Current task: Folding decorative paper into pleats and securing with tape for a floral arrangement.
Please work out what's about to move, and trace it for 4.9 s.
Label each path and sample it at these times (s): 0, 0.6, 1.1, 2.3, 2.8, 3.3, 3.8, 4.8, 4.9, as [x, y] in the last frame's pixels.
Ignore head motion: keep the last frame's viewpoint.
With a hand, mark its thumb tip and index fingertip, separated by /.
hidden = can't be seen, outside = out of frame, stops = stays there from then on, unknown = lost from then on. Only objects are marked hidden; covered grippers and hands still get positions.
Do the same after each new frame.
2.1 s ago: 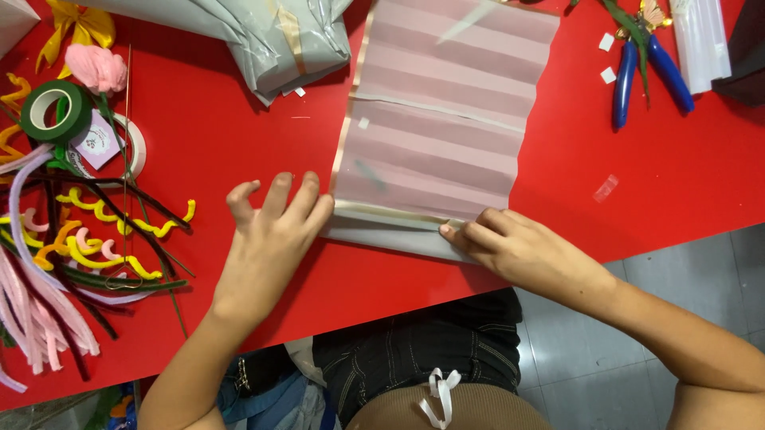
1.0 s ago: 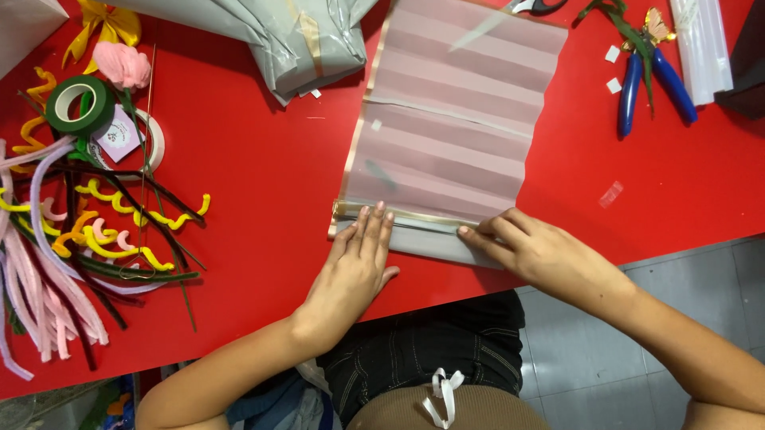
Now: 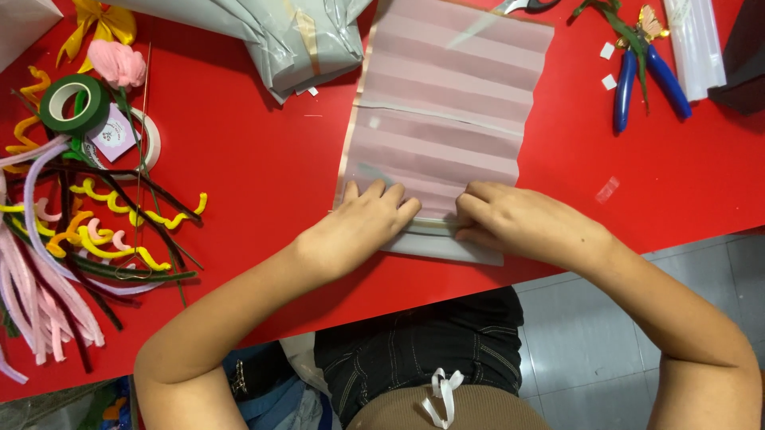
translucent pleated wrapping paper with gold edge: [445, 134] [444, 129] [442, 148] [459, 127] [455, 131] [457, 130] [453, 125] stops
left hand: [372, 214]/[401, 211] [386, 222]/[409, 226] [398, 281]/[407, 298] [375, 240]/[385, 245] [438, 244]/[448, 247] [394, 243]/[410, 241] [380, 224]/[392, 225] [449, 234]/[481, 220] [448, 234]/[482, 221]
right hand: [459, 236]/[473, 222] [487, 224]/[487, 214] [497, 290]/[476, 281] [529, 244]/[504, 236] [502, 251]/[491, 243] [507, 234]/[492, 234] [504, 232]/[497, 225] [505, 232]/[503, 220] [505, 230]/[504, 219]

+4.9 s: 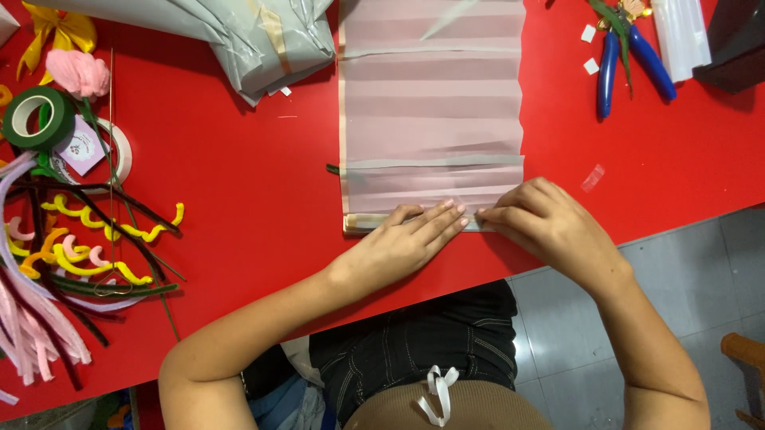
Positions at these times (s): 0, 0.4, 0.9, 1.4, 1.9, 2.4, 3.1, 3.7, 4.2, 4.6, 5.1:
translucent pleated wrapping paper with gold edge: [432, 117] [432, 116] [431, 116] [431, 113] [427, 109] [429, 107] [432, 101] stops
left hand: [433, 233]/[466, 218] [427, 231]/[450, 219] [422, 229]/[436, 220] [425, 220]/[444, 200] [420, 216]/[435, 201] [392, 209]/[392, 207] [393, 192]/[395, 191] [392, 189]/[400, 189] [394, 203]/[399, 202] [369, 204]/[393, 200] [378, 199]/[386, 191]
right hand: [490, 225]/[489, 214] [474, 227]/[480, 225] [472, 223]/[479, 214] [473, 218]/[476, 210] [470, 213]/[469, 207] [484, 209]/[488, 201] [479, 197]/[473, 187] [484, 204]/[474, 187] [495, 203]/[482, 197] [510, 208]/[477, 195] [510, 209]/[471, 205]

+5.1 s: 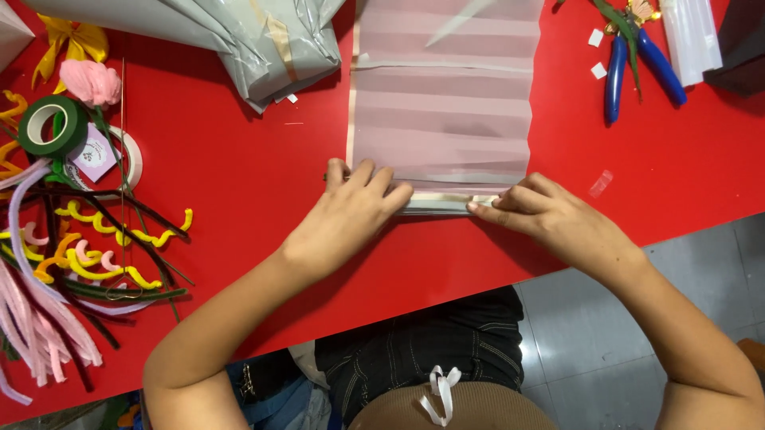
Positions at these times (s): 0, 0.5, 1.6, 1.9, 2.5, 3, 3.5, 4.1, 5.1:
translucent pleated wrapping paper with gold edge: [442, 107] [441, 104] [441, 102] [441, 100] [433, 100] [435, 99] [433, 96] stops
left hand: [383, 203]/[391, 196] [449, 219]/[448, 193] [378, 193]/[388, 187] [388, 203]/[404, 176] [439, 237]/[459, 193] [423, 228]/[447, 189] [412, 208]/[430, 199] [434, 222]/[430, 203] [425, 213]/[428, 207]
right hand: [516, 215]/[476, 210] [523, 212]/[486, 211] [513, 215]/[481, 206] [512, 217]/[477, 207] [506, 225]/[487, 212] [496, 220]/[519, 214] [472, 219]/[474, 186] [467, 222]/[469, 196] [460, 222]/[470, 206]

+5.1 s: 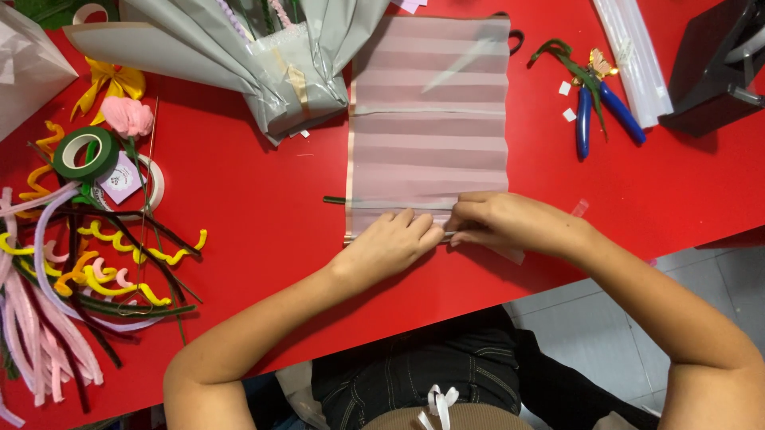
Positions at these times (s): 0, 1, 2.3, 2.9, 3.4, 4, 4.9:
left hand: [422, 237]/[426, 232] [400, 242]/[401, 250] [442, 239]/[436, 235] [441, 241]/[437, 237] [428, 241]/[432, 238] [394, 226]/[404, 231] [415, 237]/[419, 244]
right hand: [454, 245]/[463, 231] [488, 251]/[497, 238] [487, 233]/[485, 217] [496, 264]/[530, 197] [467, 241]/[472, 237] [467, 231]/[469, 224] [461, 229]/[458, 222]

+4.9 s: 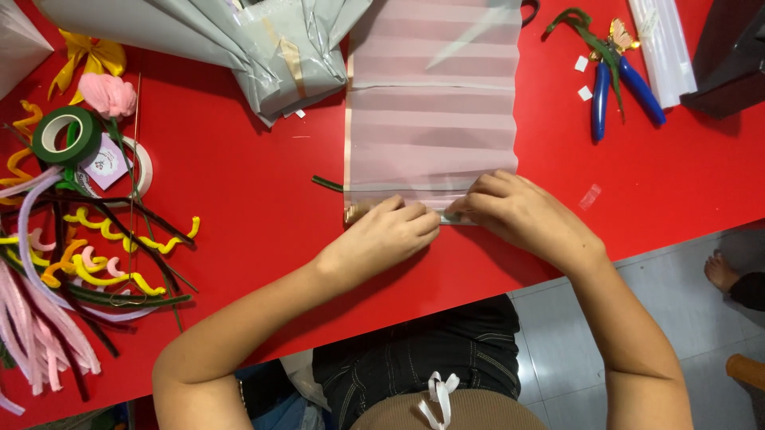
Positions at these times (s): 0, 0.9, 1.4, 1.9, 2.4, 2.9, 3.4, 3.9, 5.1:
translucent pleated wrapping paper with gold edge: [433, 112] [432, 109] [431, 99] [425, 115] [432, 116] [431, 142] [430, 134] stops
left hand: [417, 224]/[421, 232] [424, 209]/[424, 206] [422, 205]/[430, 204] [369, 216]/[373, 214] [397, 218]/[397, 213] [379, 205]/[390, 204] [362, 198]/[380, 200] [356, 196]/[367, 203] [424, 242]/[434, 189]
right hand: [466, 216]/[462, 210] [463, 211]/[469, 210] [459, 205]/[467, 204] [465, 204]/[466, 203] [485, 211]/[486, 208] [480, 195]/[479, 189] [488, 199]/[475, 198] [479, 209]/[458, 200] [512, 228]/[486, 213]

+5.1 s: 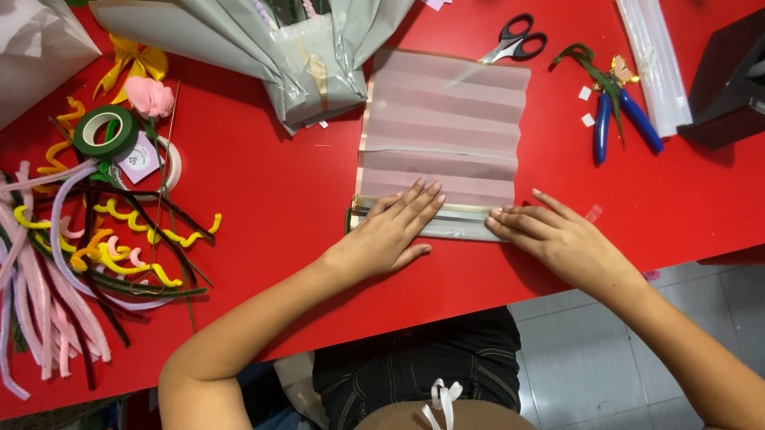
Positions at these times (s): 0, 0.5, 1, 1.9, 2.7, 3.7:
translucent pleated wrapping paper with gold edge: [440, 147] [440, 147] [439, 147] [440, 150] [444, 162] [445, 149]
left hand: [431, 248]/[443, 197] [429, 247]/[442, 199] [415, 211]/[423, 202] [409, 226]/[419, 224] [402, 266]/[407, 274] [395, 241]/[416, 237]
right hand: [516, 238]/[492, 223] [477, 204]/[480, 194] [468, 213]/[466, 205] [466, 230]/[466, 214] [491, 268]/[488, 267] [486, 249]/[476, 240]

